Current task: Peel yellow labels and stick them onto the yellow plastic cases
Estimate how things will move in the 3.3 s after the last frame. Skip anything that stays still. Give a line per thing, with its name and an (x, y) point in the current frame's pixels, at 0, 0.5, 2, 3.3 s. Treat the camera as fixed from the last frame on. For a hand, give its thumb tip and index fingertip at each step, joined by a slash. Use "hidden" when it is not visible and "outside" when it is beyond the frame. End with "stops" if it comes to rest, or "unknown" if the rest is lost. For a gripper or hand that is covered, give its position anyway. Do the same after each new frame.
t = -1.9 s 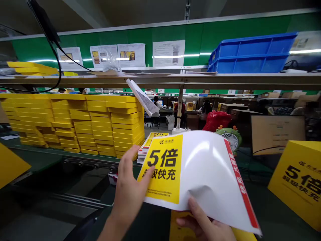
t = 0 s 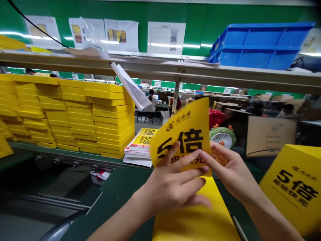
yellow printed label: (182, 137) (204, 179) (205, 175) (203, 174)
left hand: (206, 204)/(205, 187) (179, 173)/(172, 158) (184, 174)/(175, 161) (183, 174)/(175, 161)
right hand: (203, 157)/(196, 144) (220, 177)/(213, 172) (220, 182)/(212, 179) (219, 183)/(211, 180)

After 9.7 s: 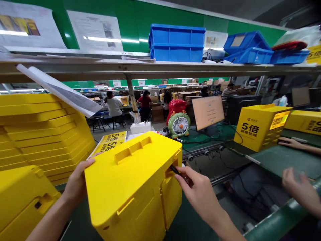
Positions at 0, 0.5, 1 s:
black cable plug: (176, 171) (172, 170) (171, 157)
right hand: (179, 178)/(176, 171) (180, 178)/(172, 168) (175, 161)/(169, 156)

